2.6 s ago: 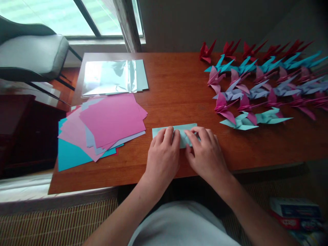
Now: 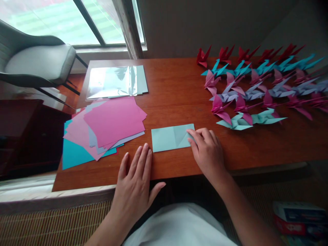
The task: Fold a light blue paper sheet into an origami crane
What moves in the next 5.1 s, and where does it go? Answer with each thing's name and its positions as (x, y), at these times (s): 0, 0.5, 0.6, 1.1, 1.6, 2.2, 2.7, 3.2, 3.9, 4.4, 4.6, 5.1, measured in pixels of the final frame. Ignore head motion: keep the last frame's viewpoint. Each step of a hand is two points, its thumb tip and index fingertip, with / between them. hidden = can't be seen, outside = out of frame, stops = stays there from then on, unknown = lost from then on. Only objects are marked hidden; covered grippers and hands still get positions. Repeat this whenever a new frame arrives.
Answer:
light blue origami paper sheet: (174, 137) (173, 136) (174, 136) (177, 137) (184, 143) (178, 152) (183, 163) (184, 164) (180, 163) (182, 141) (184, 145) (183, 155)
left hand: (164, 180)/(153, 151) (186, 177)/(170, 146) (185, 176)/(171, 147) (185, 179)/(175, 149) (173, 174)/(170, 152) (164, 158)/(169, 150) (157, 158)/(162, 155) (170, 164)/(171, 166) (179, 168)/(180, 172) (164, 156)/(163, 155) (157, 152)/(158, 146) (163, 154)/(162, 152)
right hand: (190, 139)/(188, 132) (179, 144)/(189, 131) (191, 141)/(197, 130) (185, 134)/(186, 123) (190, 152)/(191, 154) (196, 150)/(197, 134) (201, 155)/(192, 151) (193, 163)/(191, 163) (185, 165)/(185, 169) (198, 148)/(199, 154) (207, 147)/(197, 143) (200, 145)/(195, 142)

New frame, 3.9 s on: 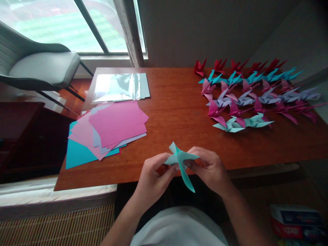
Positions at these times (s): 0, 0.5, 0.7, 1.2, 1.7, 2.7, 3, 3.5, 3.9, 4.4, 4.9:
light blue origami paper sheet: (180, 161) (182, 141) (184, 144) (182, 154) (182, 155) (178, 146) (179, 144) (178, 140) (176, 140) stops
left hand: (179, 166)/(180, 169) (166, 154)/(164, 154) (159, 150)/(160, 145) (164, 153)/(164, 151) (162, 151)/(156, 140) (168, 151)/(172, 132) (172, 143)/(173, 130) (171, 132)/(173, 123) (170, 130)/(169, 116) stops
right hand: (185, 162)/(185, 167) (196, 147)/(197, 154) (205, 146)/(196, 143) (199, 145)/(194, 143) (199, 142)/(198, 142) (193, 142)/(193, 130) (188, 137)/(194, 126) (192, 135)/(188, 128) (191, 138)/(185, 128) (192, 139)/(183, 128) (188, 143)/(177, 135)

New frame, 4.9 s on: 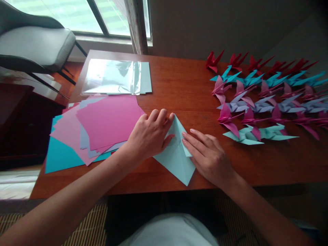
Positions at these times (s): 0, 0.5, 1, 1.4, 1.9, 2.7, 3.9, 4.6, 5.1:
left hand: (172, 134)/(174, 116) (173, 133)/(174, 115) (173, 133)/(173, 116) (172, 133)/(174, 116) (173, 147)/(178, 138) (172, 152)/(178, 140) (171, 151)/(178, 142) (171, 151)/(180, 140) (171, 151)/(179, 139)
right hand: (192, 152)/(180, 142) (188, 155)/(178, 148) (188, 153)/(180, 147) (188, 153)/(180, 146) (188, 153)/(180, 145) (187, 157)/(179, 148) (175, 120)/(175, 117) (183, 131)/(185, 128) (180, 125)/(184, 125)

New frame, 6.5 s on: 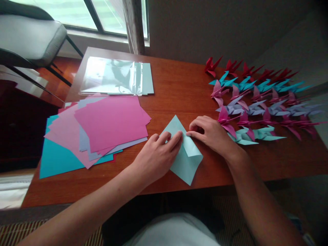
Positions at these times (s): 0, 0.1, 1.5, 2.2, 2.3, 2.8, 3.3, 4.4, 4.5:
light blue origami paper sheet: (181, 148) (182, 148) (181, 149) (182, 149) (182, 148) (180, 145) (181, 144) (177, 153) (178, 154)
left hand: (174, 151)/(182, 140) (174, 151)/(182, 140) (174, 151)/(182, 139) (176, 152)/(179, 135) (175, 149)/(177, 136) (171, 142)/(173, 132) (169, 139)/(172, 124) (172, 146)/(167, 130) (170, 149)/(169, 132)
right hand: (187, 133)/(192, 133) (186, 129)/(192, 131) (186, 132)/(193, 133) (186, 154)/(188, 134) (190, 148)/(192, 132) (196, 138)/(193, 126) (189, 137)/(184, 129) (180, 144)/(177, 133) (180, 144)/(178, 133)

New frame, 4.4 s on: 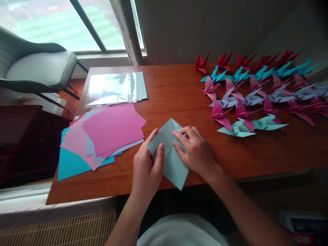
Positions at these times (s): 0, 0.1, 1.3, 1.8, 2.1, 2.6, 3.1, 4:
left hand: (163, 145)/(159, 131) (162, 147)/(161, 132) (155, 151)/(156, 133) (177, 160)/(165, 137) (173, 165)/(167, 140) (180, 172)/(172, 144) (184, 176)/(173, 146) (187, 177)/(176, 146)
right hand: (175, 143)/(172, 133) (175, 143)/(173, 133) (171, 145)/(173, 133) (174, 143)/(173, 133) (176, 143)/(173, 135) (176, 138)/(172, 129) (176, 138)/(172, 128) (176, 139)/(171, 125)

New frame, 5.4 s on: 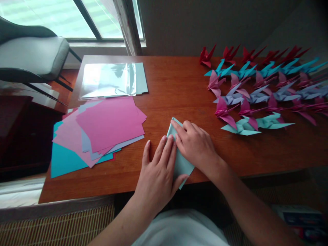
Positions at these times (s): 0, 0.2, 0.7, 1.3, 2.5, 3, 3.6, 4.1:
right hand: (177, 135)/(172, 121) (177, 135)/(172, 121) (177, 135)/(172, 121) (177, 132)/(173, 117) (166, 134)/(172, 121) (170, 122)/(176, 111) (167, 131)/(172, 110) (175, 111)/(174, 105)

